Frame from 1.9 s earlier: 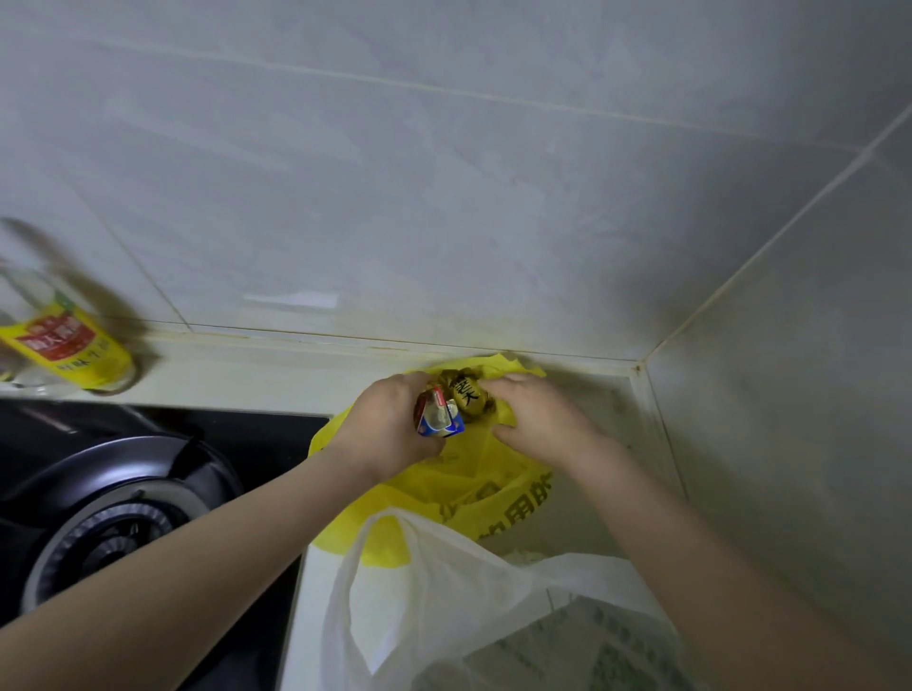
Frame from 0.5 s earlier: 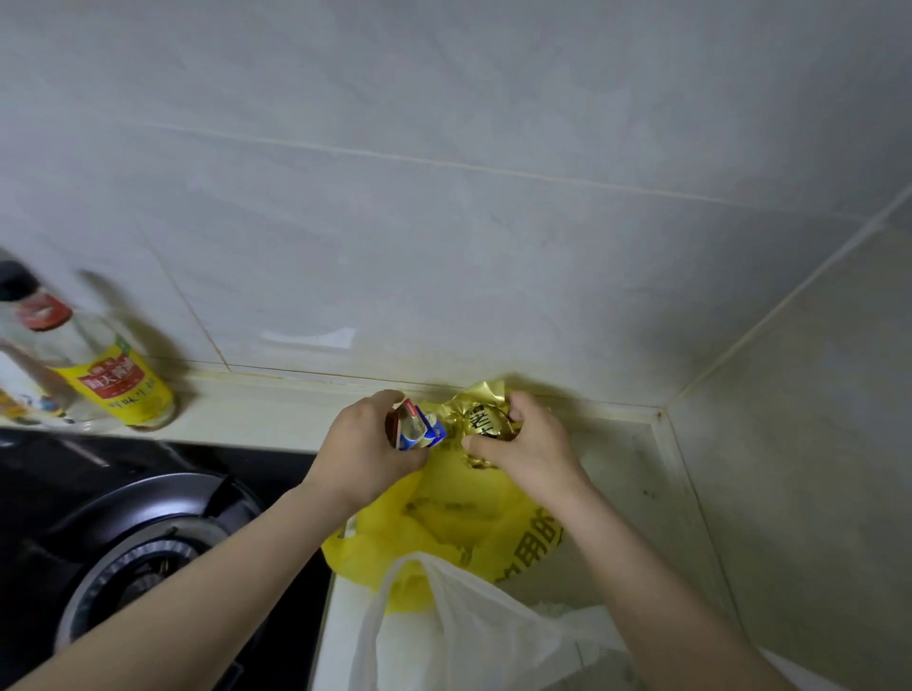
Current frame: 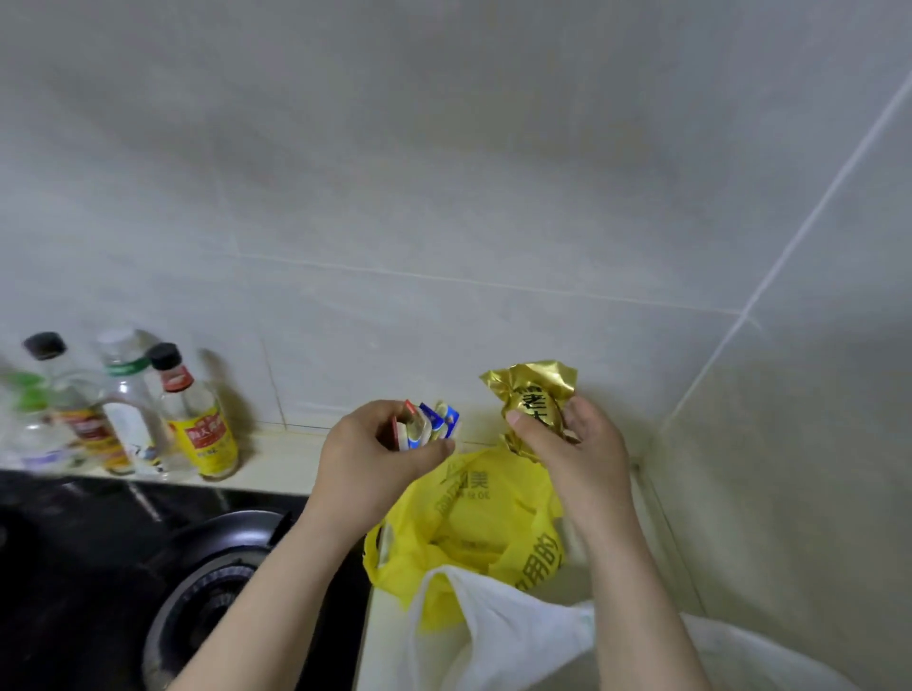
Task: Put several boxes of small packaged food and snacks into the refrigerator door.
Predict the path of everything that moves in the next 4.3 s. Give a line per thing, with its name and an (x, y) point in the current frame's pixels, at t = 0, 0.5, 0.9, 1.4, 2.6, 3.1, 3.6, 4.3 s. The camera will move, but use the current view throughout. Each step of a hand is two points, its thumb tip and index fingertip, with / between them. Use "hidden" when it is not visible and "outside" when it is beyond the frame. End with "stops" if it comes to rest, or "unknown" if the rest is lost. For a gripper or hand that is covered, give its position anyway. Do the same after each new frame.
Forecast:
bunch of small blue, white and red food boxes: (425, 425) (287, 442) (203, 470) hidden hidden hidden hidden hidden
gold foil snack packet: (534, 405) (474, 420) (400, 412) outside hidden hidden hidden hidden
left hand: (453, 441)/(421, 440) (329, 465)/(319, 442) (257, 478)/(243, 455) outside unknown
right hand: (507, 413)/(526, 410) (427, 441)/(446, 433) (354, 448)/(370, 423) outside unknown

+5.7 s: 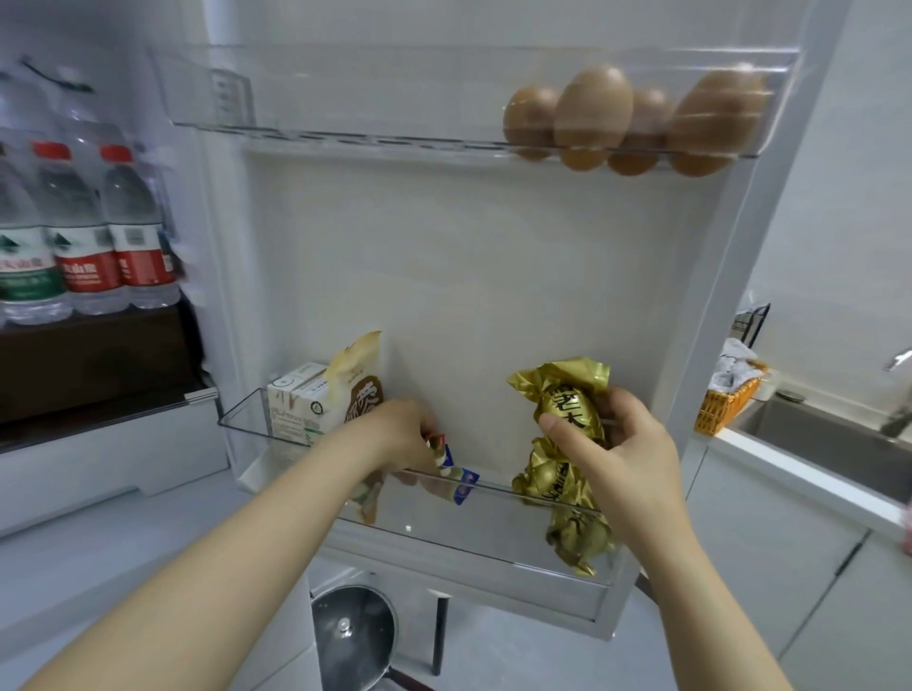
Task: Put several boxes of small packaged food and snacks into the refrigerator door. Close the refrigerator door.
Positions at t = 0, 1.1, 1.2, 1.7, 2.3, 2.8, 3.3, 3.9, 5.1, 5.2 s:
gold foil snack packet: (569, 406) (552, 412) (539, 420) (514, 489) (516, 501) (516, 501) (516, 501) (516, 501) hidden hidden
white refrigerator door: (463, 256) (463, 256) (463, 256) (463, 256) (463, 256) (463, 256) (473, 266) (441, 314) outside outside
left hand: (436, 479)/(427, 463) (435, 419)/(435, 420) (434, 419)/(433, 416) (433, 421)/(434, 408) (435, 428)/(438, 413) (576, 453)/(567, 428) (618, 484)/(585, 457) outside/(511, 684) unknown
right hand: (543, 418)/(569, 397) (530, 426)/(557, 397) (522, 436)/(546, 400) (519, 456)/(524, 441) (570, 427)/(563, 407) (705, 415)/(714, 387) (678, 408)/(693, 356) (686, 564)/(750, 466) outside outside

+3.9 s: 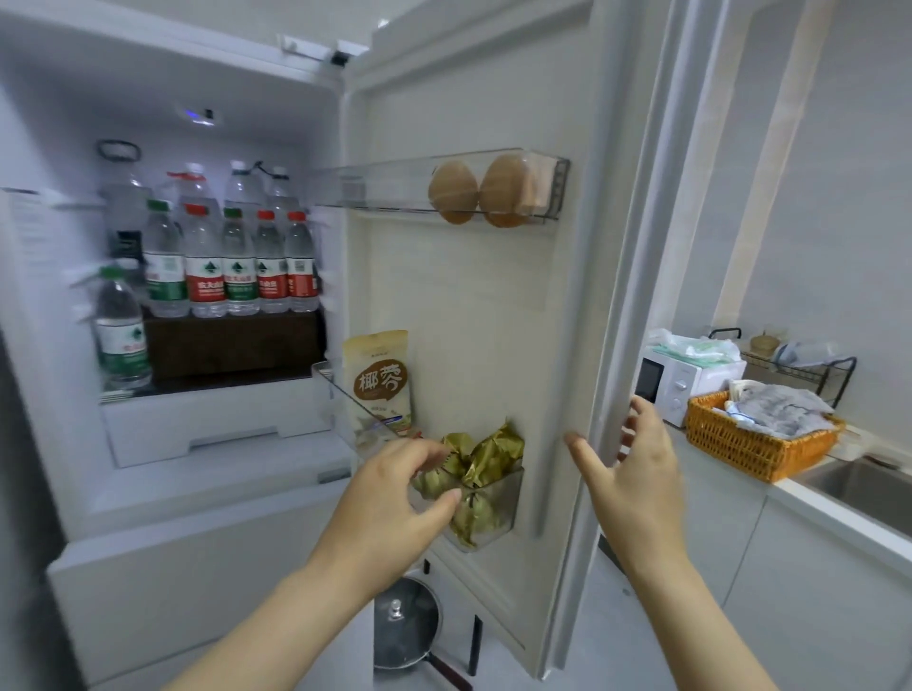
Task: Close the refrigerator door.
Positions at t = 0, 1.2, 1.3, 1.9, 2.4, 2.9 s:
white refrigerator door: (463, 306) (236, 265) (237, 261) (222, 235) (231, 229) (243, 231)
left hand: (462, 488)/(459, 447) (91, 506)/(31, 512) (64, 503)/(11, 515) outside outside outside
right hand: (570, 435)/(626, 397) (217, 427)/(227, 362) (190, 425)/(205, 335) (82, 421)/(116, 307) (83, 402)/(107, 308) (92, 389)/(108, 301)

